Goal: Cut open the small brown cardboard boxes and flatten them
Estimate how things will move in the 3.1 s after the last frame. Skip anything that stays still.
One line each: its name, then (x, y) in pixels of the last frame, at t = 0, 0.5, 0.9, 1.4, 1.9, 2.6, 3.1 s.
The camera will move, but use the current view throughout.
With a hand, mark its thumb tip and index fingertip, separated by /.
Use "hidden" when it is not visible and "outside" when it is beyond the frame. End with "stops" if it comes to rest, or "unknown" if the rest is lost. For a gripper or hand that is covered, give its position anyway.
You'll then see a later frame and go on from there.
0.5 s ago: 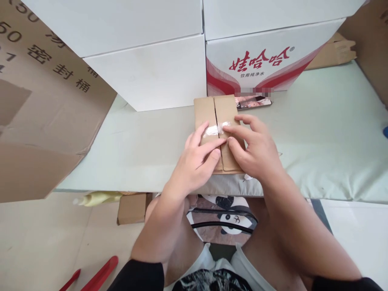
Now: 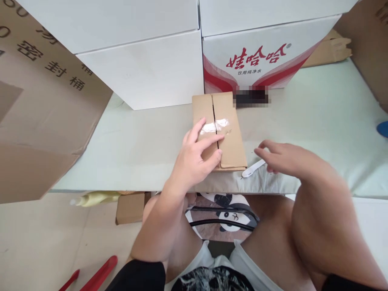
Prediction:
white utility knife: (256, 167) (263, 121) (304, 118) (255, 142) (242, 148) (244, 153) (282, 155)
left hand: (219, 150)/(223, 138) (221, 150)/(225, 138) (223, 150)/(227, 138) (224, 151)/(228, 136) (222, 151)/(219, 130) (221, 150)/(216, 129) (234, 165)/(215, 127)
right hand: (256, 148)/(259, 154) (259, 133)/(254, 128) (279, 105)/(290, 109) (232, 129)/(231, 124) (226, 140)/(224, 135) (228, 144)/(227, 142) (247, 142)/(242, 141)

